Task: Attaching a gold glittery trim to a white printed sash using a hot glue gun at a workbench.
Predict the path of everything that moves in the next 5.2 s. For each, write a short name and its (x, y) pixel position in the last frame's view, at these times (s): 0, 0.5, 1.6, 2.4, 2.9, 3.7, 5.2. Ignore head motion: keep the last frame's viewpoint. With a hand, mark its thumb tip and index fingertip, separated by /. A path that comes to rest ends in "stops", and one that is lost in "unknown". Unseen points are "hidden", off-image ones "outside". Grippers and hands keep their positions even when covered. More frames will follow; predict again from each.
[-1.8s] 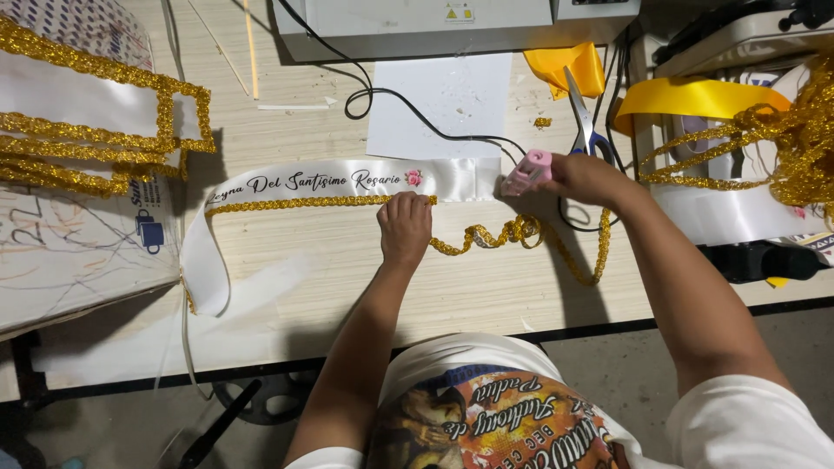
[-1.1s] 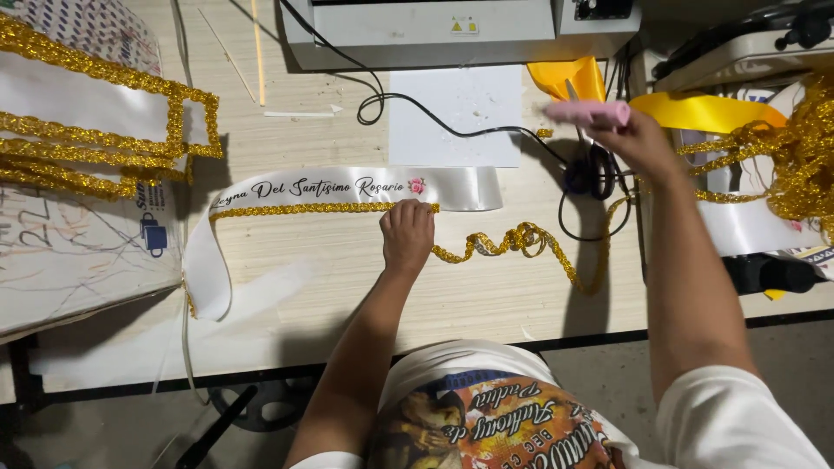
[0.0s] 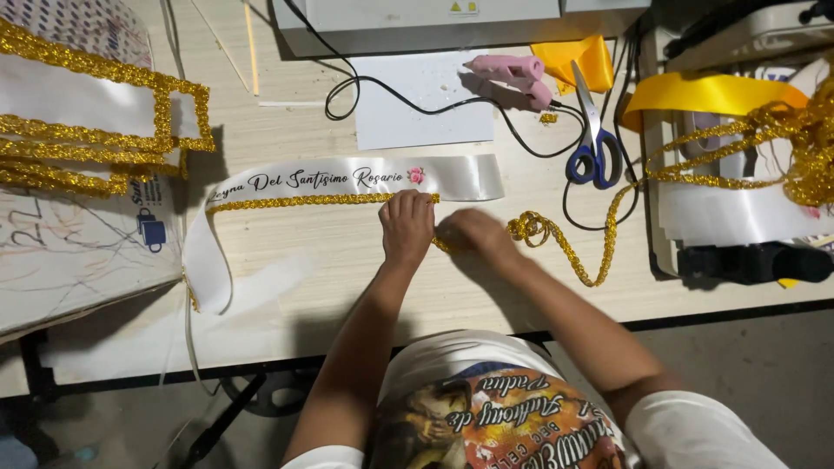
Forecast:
gold glittery trim: (513, 229) (491, 234) (494, 202) stops
right hand: (460, 234)/(451, 218) (441, 247)/(442, 244) (509, 201)/(508, 202) (505, 193)/(518, 201) (504, 193)/(517, 198) (505, 194)/(517, 186) (448, 226)/(450, 211)

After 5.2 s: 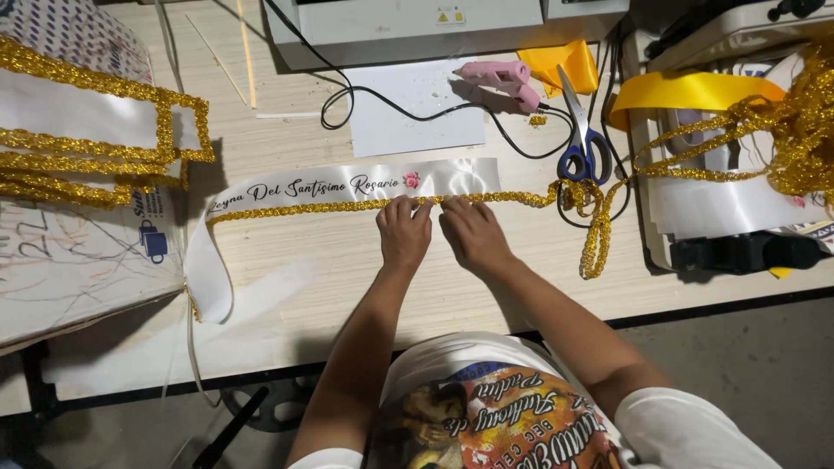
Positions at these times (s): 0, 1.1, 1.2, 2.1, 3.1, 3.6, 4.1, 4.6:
right hand: (445, 224)/(447, 208) (482, 221)/(482, 204) (483, 222)/(482, 204) (498, 221)/(502, 195) (446, 229)/(441, 209) (483, 227)/(481, 210) (507, 222)/(502, 205) (504, 220)/(503, 204)

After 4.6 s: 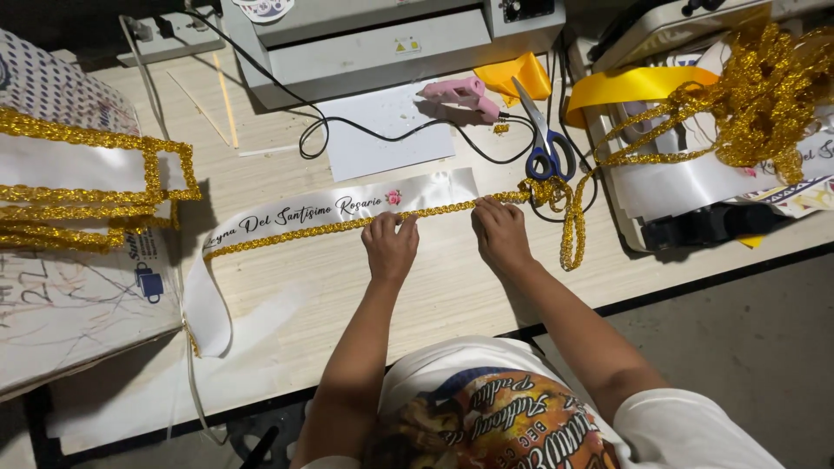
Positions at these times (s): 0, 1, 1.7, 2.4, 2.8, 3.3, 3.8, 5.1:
white printed satin sash: (293, 214) (320, 207) (313, 207) (329, 214) (347, 210) (346, 210) (341, 202) (353, 200)
gold glittery trim: (472, 203) (489, 193) (486, 195) (479, 195) (478, 193) (486, 189) (491, 187) (510, 191)
left hand: (412, 226)/(412, 217) (449, 210)/(458, 212) (429, 205)/(433, 207) (447, 232)/(453, 247) (470, 195)/(477, 193) (457, 196)/(474, 192) (453, 194)/(462, 195) (461, 198)/(467, 206)
right hand: (479, 221)/(476, 205) (502, 198)/(502, 186) (498, 193)/(498, 189) (498, 191)/(494, 186) (497, 210)/(491, 190) (498, 192)/(500, 184) (504, 186)/(508, 182) (488, 193)/(475, 210)

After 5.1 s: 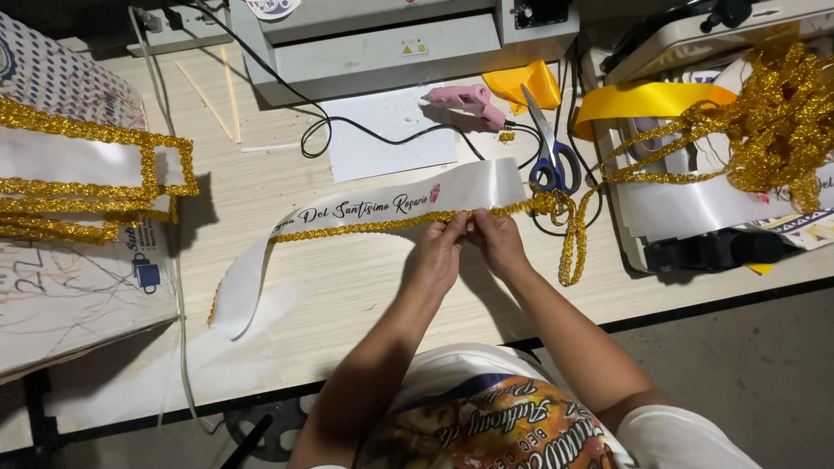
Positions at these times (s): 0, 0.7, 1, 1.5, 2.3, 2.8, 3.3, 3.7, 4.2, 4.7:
white printed satin sash: (352, 210) (354, 206) (357, 211) (358, 212) (356, 214) (357, 213) (358, 211) (366, 195) (370, 193) (353, 216)
gold glittery trim: (509, 210) (528, 219) (506, 202) (509, 211) (521, 204) (520, 203) (533, 191) (570, 193) (582, 188) (570, 197)
left hand: (459, 214)/(465, 222) (438, 210)/(447, 217) (433, 210)/(442, 220) (440, 213)/(451, 223) (425, 211)/(432, 224) (419, 211)/(427, 220) (419, 216)/(430, 214) (389, 201)/(409, 197) (339, 216)/(346, 208) (236, 251)/(241, 246)
right hand: (486, 211)/(473, 226) (500, 219)/(481, 216) (481, 213)/(481, 229) (469, 211)/(461, 228) (515, 206)/(495, 216) (529, 200)/(503, 213) (547, 181)/(533, 209) (593, 185)/(571, 210) (607, 179)/(586, 200) (586, 183)/(571, 205)

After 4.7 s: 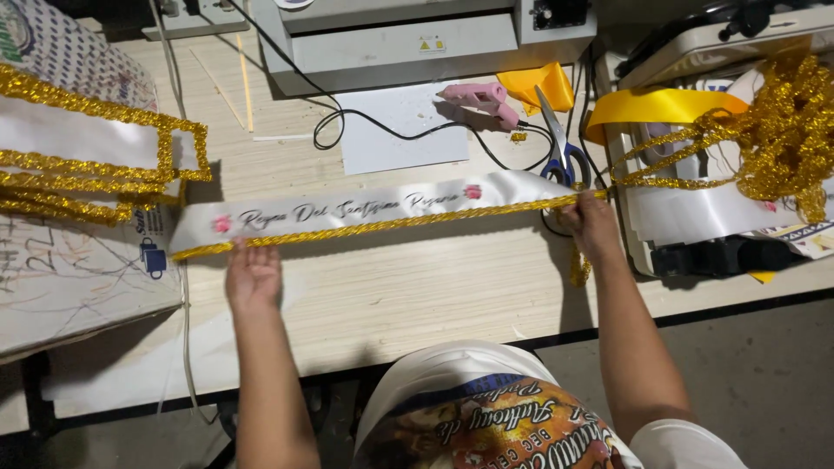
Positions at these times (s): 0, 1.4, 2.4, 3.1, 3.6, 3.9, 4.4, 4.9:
white printed satin sash: (357, 210) (365, 208) (364, 198) (365, 191) (357, 195) (348, 199) stops
gold glittery trim: (573, 199) (564, 198) (481, 210) (480, 175) (477, 188) (476, 176) (503, 214) (503, 212)
blue-handled scissors: (562, 145) (562, 145) (562, 145) (584, 212) (475, 254) (465, 247) stops
left hand: (237, 239)/(242, 235) (244, 235)/(247, 240) (438, 207)/(437, 208) (450, 186)/(448, 180) (441, 188)/(441, 179) (436, 190)/(441, 173) (443, 195)/(458, 183) (447, 196)/(454, 186)
right hand: (589, 186)/(573, 208) (579, 185)/(565, 206) (539, 191)/(533, 193) (567, 226)/(579, 207) (492, 308)/(460, 276) (491, 302)/(454, 266) stops

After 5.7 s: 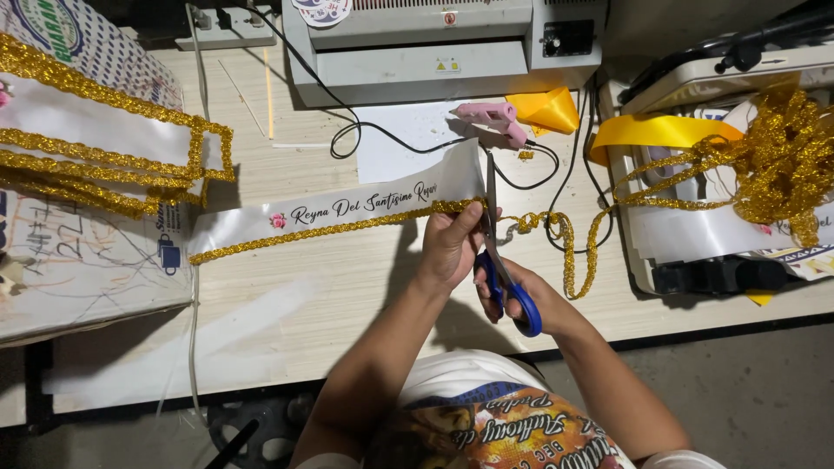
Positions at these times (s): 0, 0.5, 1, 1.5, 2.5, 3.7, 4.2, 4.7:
white printed satin sash: (378, 202) (379, 200) (382, 201) (385, 197) (530, 255) (482, 195) (481, 191) (505, 206)
gold glittery trim: (525, 221) (545, 203) (545, 203) (545, 203) (545, 203) (545, 203) (580, 235) (572, 226)
blue-handled scissors: (494, 251) (495, 250) (561, 211) (581, 177) (581, 162) stops
left hand: (475, 206)/(481, 199) (483, 210)/(485, 211) (476, 209)/(473, 197) (498, 232)/(493, 229) (362, 315)/(356, 314) (283, 205)/(281, 204) (449, 234)/(450, 212) (475, 251)/(474, 227)
right hand: (519, 310)/(477, 280) (517, 308)/(474, 277) (536, 242)/(547, 220) (581, 203)/(591, 186) (508, 269)/(507, 263) (626, 178)/(627, 170) (550, 207)/(568, 204) (557, 284)/(556, 279)

